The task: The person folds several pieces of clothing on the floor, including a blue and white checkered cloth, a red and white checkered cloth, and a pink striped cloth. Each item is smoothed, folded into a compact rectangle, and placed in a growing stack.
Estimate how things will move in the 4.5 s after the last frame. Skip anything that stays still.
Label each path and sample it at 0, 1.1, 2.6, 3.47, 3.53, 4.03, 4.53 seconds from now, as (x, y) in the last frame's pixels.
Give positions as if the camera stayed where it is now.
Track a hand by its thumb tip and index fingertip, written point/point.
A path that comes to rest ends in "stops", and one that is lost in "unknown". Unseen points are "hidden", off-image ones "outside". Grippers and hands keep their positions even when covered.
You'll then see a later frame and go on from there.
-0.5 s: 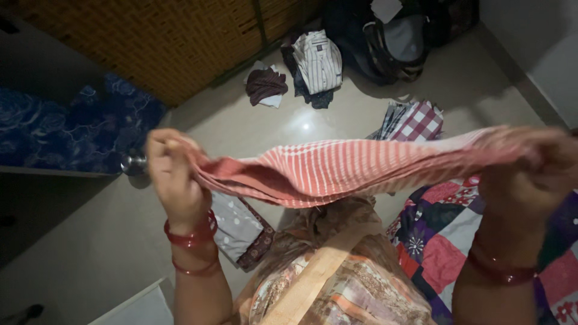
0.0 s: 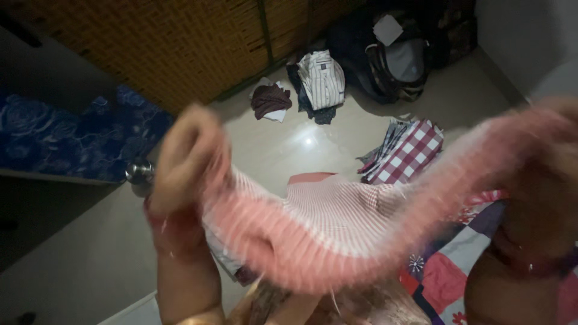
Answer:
red and white checkered cloth: (341, 217) (318, 193) (324, 250) (357, 188) (359, 185) (317, 159) (266, 111)
left hand: (210, 144)/(209, 149) (129, 160)/(140, 158) (308, 142)/(343, 116) (292, 196)/(305, 176) (288, 196)/(306, 181) (245, 142)/(255, 142) (123, 106)/(137, 81)
right hand: (500, 211)/(496, 207) (484, 229)/(470, 219) (342, 190)/(350, 156) (410, 157)/(423, 150) (415, 155)/(429, 149) (349, 92)/(357, 86) unknown

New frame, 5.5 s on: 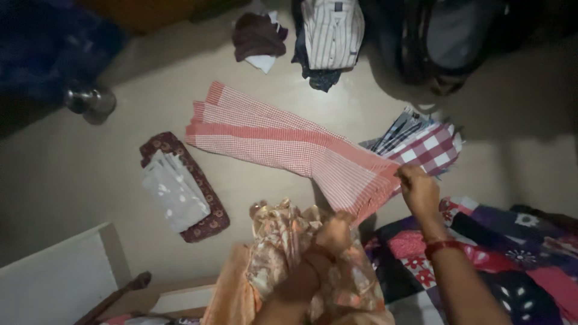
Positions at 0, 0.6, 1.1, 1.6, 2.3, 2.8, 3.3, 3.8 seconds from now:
red and white checkered cloth: (303, 146) (303, 145) (273, 138) (274, 146) (288, 149) (267, 153) (270, 153) (250, 147)
left hand: (347, 231)/(354, 218) (368, 228)/(373, 221) (286, 193)/(280, 182) (269, 190)/(263, 178) (287, 185)/(279, 166) (272, 181)/(273, 178) (272, 162)/(272, 170) (251, 161)/(247, 166)
right hand: (403, 179)/(398, 174) (402, 178)/(398, 172) (315, 150)/(308, 140) (317, 187)/(319, 182) (309, 157)/(311, 157) (273, 158)/(278, 151) (279, 152)/(282, 153) (263, 155)/(263, 157)

